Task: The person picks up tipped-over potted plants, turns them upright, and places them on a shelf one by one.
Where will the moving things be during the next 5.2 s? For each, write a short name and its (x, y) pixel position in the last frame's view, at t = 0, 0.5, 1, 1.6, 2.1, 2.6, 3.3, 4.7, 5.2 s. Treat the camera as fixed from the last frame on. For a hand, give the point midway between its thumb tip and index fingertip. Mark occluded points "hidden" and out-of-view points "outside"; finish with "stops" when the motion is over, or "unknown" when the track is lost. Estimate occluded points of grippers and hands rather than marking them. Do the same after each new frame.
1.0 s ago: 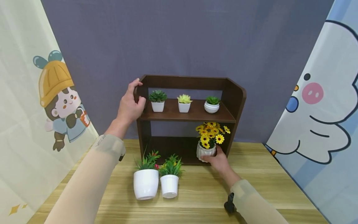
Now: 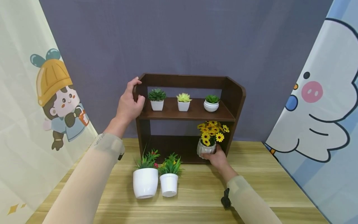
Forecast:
right hand: (210, 149) (210, 149) (210, 150) (214, 159) (211, 169) (203, 181) (187, 185) (172, 186) (174, 184)

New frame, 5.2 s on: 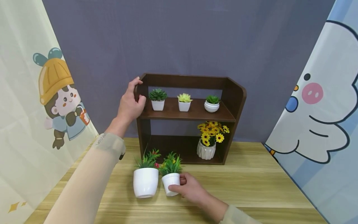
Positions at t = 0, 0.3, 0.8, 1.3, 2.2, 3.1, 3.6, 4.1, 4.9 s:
leafy yellow-flowered plant in small white pot: (171, 175) (172, 175) (177, 174) (179, 174) stops
right hand: (174, 184) (176, 184) (181, 184) (182, 185) (186, 185) (186, 183) (186, 185) (186, 184) (189, 183)

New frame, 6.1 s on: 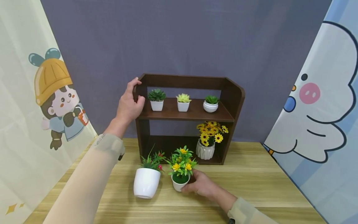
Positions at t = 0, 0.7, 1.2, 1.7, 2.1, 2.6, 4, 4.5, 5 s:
leafy yellow-flowered plant in small white pot: (181, 174) (182, 162) (183, 154) (182, 151) (183, 150) (183, 147) (184, 144) stops
right hand: (186, 182) (184, 170) (185, 162) (184, 159) (184, 157) (184, 154) (185, 154) (189, 157) (188, 167)

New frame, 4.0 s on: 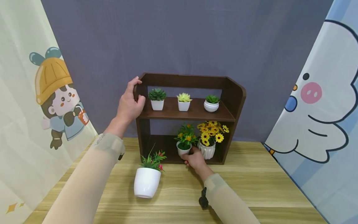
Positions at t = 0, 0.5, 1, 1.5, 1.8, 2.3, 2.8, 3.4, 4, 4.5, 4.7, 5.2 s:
right hand: (185, 154) (189, 157) (188, 167) (184, 182) (180, 186) (167, 189) (160, 189) (153, 186) (150, 184) (151, 183) (151, 183) (154, 184)

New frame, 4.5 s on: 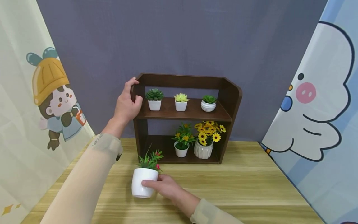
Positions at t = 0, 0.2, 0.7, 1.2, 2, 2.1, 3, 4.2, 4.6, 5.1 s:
pink-flowered plant in large white pot: (146, 174) (147, 174) (149, 176) (150, 177) (149, 180) (150, 180) (150, 179) (150, 179) (152, 176) (154, 166)
right hand: (148, 182) (149, 182) (152, 183) (154, 184) (155, 186) (155, 185) (156, 187) (155, 187) (155, 183) (158, 174)

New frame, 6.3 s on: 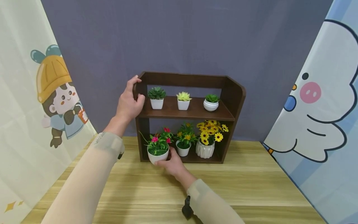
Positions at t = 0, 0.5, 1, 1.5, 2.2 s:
right hand: (162, 155) (162, 152) (162, 150) stops

